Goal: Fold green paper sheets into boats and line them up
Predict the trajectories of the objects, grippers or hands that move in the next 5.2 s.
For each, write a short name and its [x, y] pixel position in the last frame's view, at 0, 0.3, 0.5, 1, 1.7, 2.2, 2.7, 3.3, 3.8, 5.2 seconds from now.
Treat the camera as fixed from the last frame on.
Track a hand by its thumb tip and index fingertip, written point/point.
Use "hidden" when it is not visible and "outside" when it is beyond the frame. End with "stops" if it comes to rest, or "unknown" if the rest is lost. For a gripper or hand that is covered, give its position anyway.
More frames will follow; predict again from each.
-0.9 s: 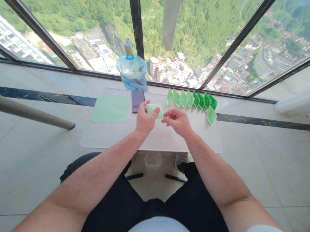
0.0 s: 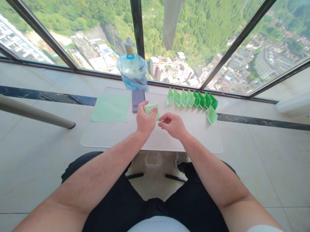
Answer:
folded light green paper: [152, 110] [153, 111] [153, 111] [159, 113] [166, 117] [167, 116] [166, 116] [165, 118] [164, 121] [163, 121]
left hand: [156, 108]/[148, 103] [155, 107]/[148, 103] [154, 107]/[149, 103] [163, 112]/[156, 103] [163, 116]/[161, 115] [165, 115]/[158, 116] [165, 116]/[158, 118] [166, 114]/[163, 108] [166, 114]/[164, 110] [165, 115]/[161, 114]
right hand: [159, 124]/[160, 122] [159, 124]/[159, 121] [159, 121]/[161, 121] [167, 113]/[168, 110] [169, 112]/[169, 108] [173, 118]/[170, 113] [171, 113]/[170, 114] [169, 114]/[170, 115] [167, 116]/[168, 118] [167, 117]/[168, 119]

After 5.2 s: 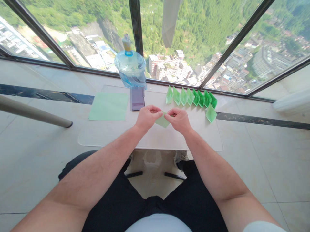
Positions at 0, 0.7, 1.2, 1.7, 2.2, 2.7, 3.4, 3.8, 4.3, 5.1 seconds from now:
folded light green paper: [163, 120] [160, 119] [168, 119] [167, 118] [168, 118] [165, 117] [166, 106] [162, 108] [164, 109] [166, 113]
left hand: [164, 113]/[161, 112] [159, 112]/[156, 112] [163, 116]/[163, 113] [160, 117]/[159, 117] [161, 117]/[160, 117] [157, 116]/[156, 115] [164, 113]/[161, 114] [164, 114]/[159, 116] [165, 116]/[160, 118] [170, 116]/[167, 115]
right hand: [166, 115]/[167, 118] [166, 116]/[168, 120] [168, 113]/[169, 107] [169, 110]/[170, 112] [170, 108]/[171, 113] [168, 111]/[170, 115] [164, 112]/[165, 114] [166, 112]/[168, 116] [168, 108]/[169, 112] [165, 113]/[166, 114]

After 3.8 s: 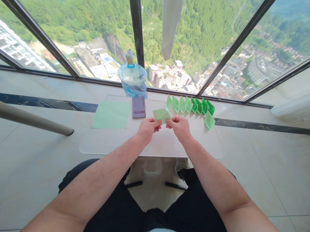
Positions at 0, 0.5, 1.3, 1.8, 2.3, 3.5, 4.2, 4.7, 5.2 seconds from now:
folded light green paper: [162, 115] [164, 117] [166, 120] [165, 120] [160, 121] [161, 123] [163, 124] [162, 123] [164, 120]
left hand: [164, 121]/[159, 124] [165, 124]/[161, 125] [169, 124]/[167, 122] [169, 123]/[168, 121] [165, 119]/[162, 121] [169, 122]/[162, 123] [170, 123]/[162, 122] [167, 121]/[162, 120] [163, 119]/[159, 114]

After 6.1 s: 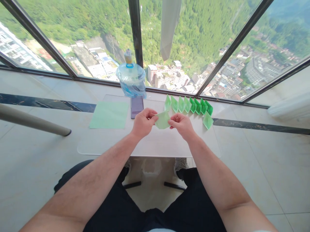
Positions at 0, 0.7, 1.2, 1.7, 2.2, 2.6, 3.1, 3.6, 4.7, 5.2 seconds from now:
left hand: [159, 117]/[157, 115] [166, 124]/[162, 120] [162, 120]/[162, 118] [158, 120]/[160, 118] [157, 119]/[160, 116] [157, 119]/[160, 116] [156, 119]/[158, 118] [156, 120]/[156, 119] [159, 116]/[153, 117] [162, 119]/[158, 115]
right hand: [167, 121]/[171, 121] [165, 124]/[167, 123] [168, 123]/[165, 121] [172, 126]/[165, 121] [171, 126]/[164, 120] [171, 125]/[164, 119] [171, 126]/[163, 121] [171, 126]/[165, 121] [172, 121]/[167, 114] [169, 121]/[166, 113]

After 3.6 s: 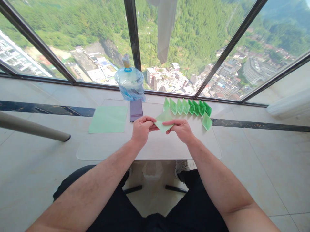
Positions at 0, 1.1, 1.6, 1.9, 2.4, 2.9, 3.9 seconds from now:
folded light green paper: [164, 123] [162, 121] [159, 121] stops
left hand: [155, 123]/[155, 121] [157, 119]/[151, 120] [160, 121]/[156, 117] [160, 121]/[156, 118] [160, 121]/[156, 119] [161, 121]/[156, 118] [162, 125]/[160, 124]
right hand: [169, 128]/[163, 124] [171, 123]/[165, 117] [168, 124]/[165, 115] [167, 123]/[167, 123] [167, 122]/[167, 122] [166, 122]/[166, 124] [164, 125]/[167, 128]

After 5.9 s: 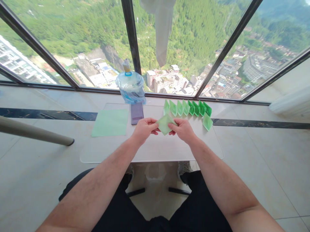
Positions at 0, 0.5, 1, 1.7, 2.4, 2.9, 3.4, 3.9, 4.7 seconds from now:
folded light green paper: [166, 124] [164, 124] [164, 127] [163, 128] [161, 129] stops
right hand: [167, 124]/[168, 127] [170, 125]/[166, 127] [171, 126]/[167, 122] [173, 129]/[167, 127] [163, 126]/[164, 128] [163, 126]/[164, 130] [164, 125]/[165, 129] [164, 126]/[164, 130] [164, 128]/[167, 130]

